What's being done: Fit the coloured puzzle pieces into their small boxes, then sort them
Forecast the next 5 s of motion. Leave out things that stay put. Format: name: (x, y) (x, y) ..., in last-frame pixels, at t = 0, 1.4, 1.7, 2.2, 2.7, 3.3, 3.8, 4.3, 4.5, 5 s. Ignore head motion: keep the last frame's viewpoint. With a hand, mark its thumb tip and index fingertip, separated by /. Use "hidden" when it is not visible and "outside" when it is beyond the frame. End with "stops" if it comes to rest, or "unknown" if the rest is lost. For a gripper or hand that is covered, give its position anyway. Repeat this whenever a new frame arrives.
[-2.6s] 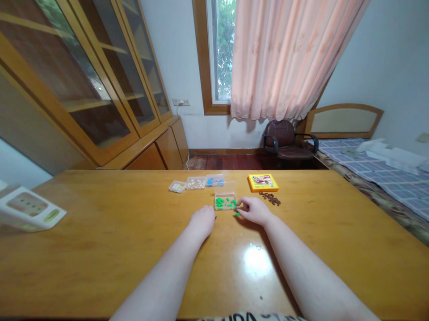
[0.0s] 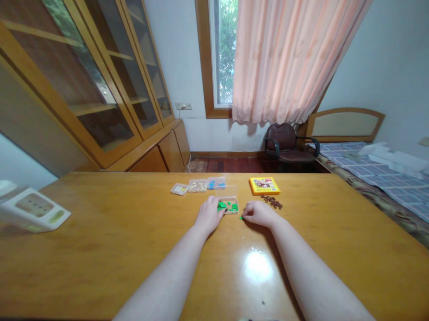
clear plastic box of green pieces: (227, 206) (227, 206) (227, 206) (230, 208) (227, 206) (229, 206) (234, 212) (231, 202) (231, 201) (237, 192)
small green puzzle piece: (241, 218) (246, 220) (248, 224) (250, 230) (251, 232) (241, 209) hidden hidden hidden hidden
left hand: (224, 210)/(221, 202) (226, 214)/(214, 188) (227, 213)/(214, 188) (230, 216)/(217, 189) (227, 213)/(213, 188) (227, 214)/(214, 188) (233, 222)/(224, 192) (228, 216)/(232, 202) (229, 215)/(232, 201) (222, 207)/(227, 203)
right hand: (245, 218)/(242, 218) (247, 218)/(245, 217) (246, 211)/(245, 213) (246, 199)/(244, 201) (252, 234)/(247, 224) (244, 210)/(245, 213) (244, 201)/(243, 191) (238, 210)/(232, 203) (236, 212)/(233, 201) (234, 201)/(241, 192)

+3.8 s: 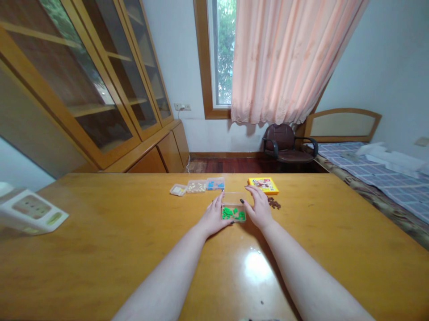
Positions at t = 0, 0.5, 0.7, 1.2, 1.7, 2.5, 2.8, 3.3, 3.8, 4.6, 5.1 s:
clear plastic box of green pieces: (233, 212) (230, 202) (230, 201) (236, 192) (233, 183) stops
yellow hinged puzzle box: (263, 185) (263, 185) (263, 185) (263, 185) (264, 185) (272, 194) (274, 197) (259, 202) (230, 208) stops
pile of brown puzzle pieces: (273, 203) (273, 203) (273, 203) (273, 203) (273, 203) (272, 209) (272, 211) hidden hidden (237, 227) (237, 227)
left hand: (232, 222)/(223, 192) (227, 216)/(231, 202) (228, 215)/(231, 201) (221, 208)/(226, 204) (221, 208)/(224, 205) (221, 208)/(224, 205) (221, 208)/(224, 205) (221, 206)/(224, 202) (224, 206)/(224, 196) (224, 221)/(223, 197) (222, 203)/(217, 195)
right hand: (242, 201)/(242, 191) (237, 210)/(231, 203) (235, 212)/(232, 201) (233, 201)/(240, 192) (241, 186)/(244, 177) (274, 193)/(270, 190) (277, 199)/(273, 191) (259, 209)/(260, 196) (229, 221)/(230, 203) (237, 222)/(238, 199) (240, 211)/(244, 197)

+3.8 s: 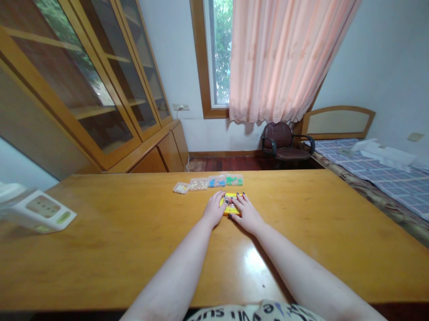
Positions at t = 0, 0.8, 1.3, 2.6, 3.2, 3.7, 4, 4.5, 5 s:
yellow hinged puzzle box: (231, 203) (232, 204) (232, 203) (231, 197) stops
left hand: (226, 202)/(226, 193) (226, 216)/(225, 194) (223, 199)/(218, 192) (220, 204)/(222, 188) (217, 202)/(219, 194) (233, 211)/(238, 202) (262, 246)/(261, 221) (255, 243)/(251, 220) (223, 216)/(225, 217)
right hand: (230, 215)/(231, 199) (238, 216)/(239, 195) (241, 207)/(244, 193) (241, 205)/(240, 191) (241, 207)/(240, 193) (254, 192)/(251, 189) (260, 188)/(257, 189) (257, 190)/(254, 189) (243, 213)/(242, 215)

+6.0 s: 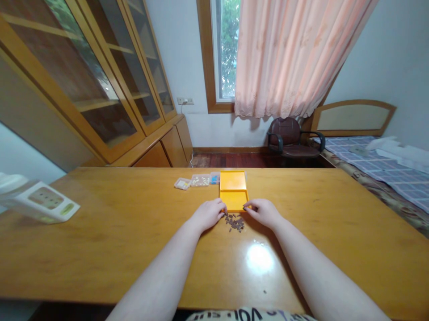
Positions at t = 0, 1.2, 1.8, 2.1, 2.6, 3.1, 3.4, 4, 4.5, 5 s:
left hand: (223, 214)/(225, 213) (224, 209)/(226, 209) (225, 214)/(226, 216) (222, 205)/(226, 201) (224, 218)/(226, 218) (224, 218)/(225, 220) (223, 216)/(223, 218) (228, 216)/(230, 216) (227, 216)/(228, 217) (226, 215)/(227, 215)
right hand: (246, 209)/(244, 210) (243, 216)/(243, 220) (243, 217)/(244, 221) (243, 215)/(244, 220) (245, 208)/(242, 208) (244, 218)/(239, 218) (244, 218)/(239, 219) (245, 218)/(242, 221) (246, 207)/(242, 207) (239, 220)/(237, 221)

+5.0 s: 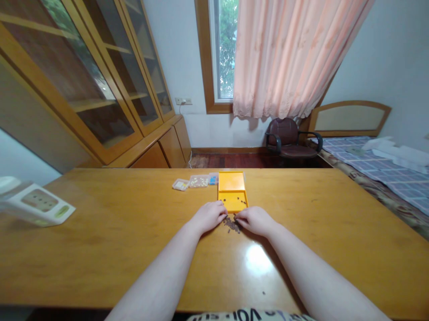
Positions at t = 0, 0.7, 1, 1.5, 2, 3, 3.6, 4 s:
left hand: (225, 216)/(226, 216) (226, 218)/(226, 218) (225, 218)/(226, 219) (225, 208)/(227, 208) (222, 220)/(224, 219) (219, 216)/(220, 216) (210, 221)/(209, 217) (212, 218)/(211, 220)
right hand: (238, 221)/(236, 222) (237, 216)/(240, 220) (237, 216)/(241, 220) (240, 211)/(240, 213) (241, 219)/(238, 220) (240, 220)/(241, 224) (243, 208)/(240, 208) (239, 215)/(239, 217)

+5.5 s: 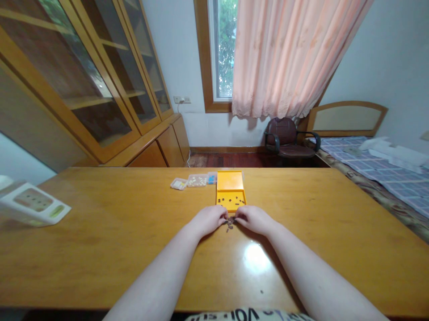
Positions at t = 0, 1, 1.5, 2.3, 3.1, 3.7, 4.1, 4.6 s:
left hand: (225, 221)/(226, 220) (229, 227)/(228, 226) (231, 229)/(234, 228) (226, 208)/(228, 206) (228, 226)/(229, 228) (223, 208)/(224, 209) (222, 210)/(223, 210) (223, 224)/(224, 223)
right hand: (237, 219)/(237, 220) (242, 223)/(238, 223) (242, 223)/(240, 223) (241, 223)/(236, 221) (241, 208)/(241, 209) (244, 221)/(240, 223) (243, 221)/(241, 224) (243, 210)/(243, 212)

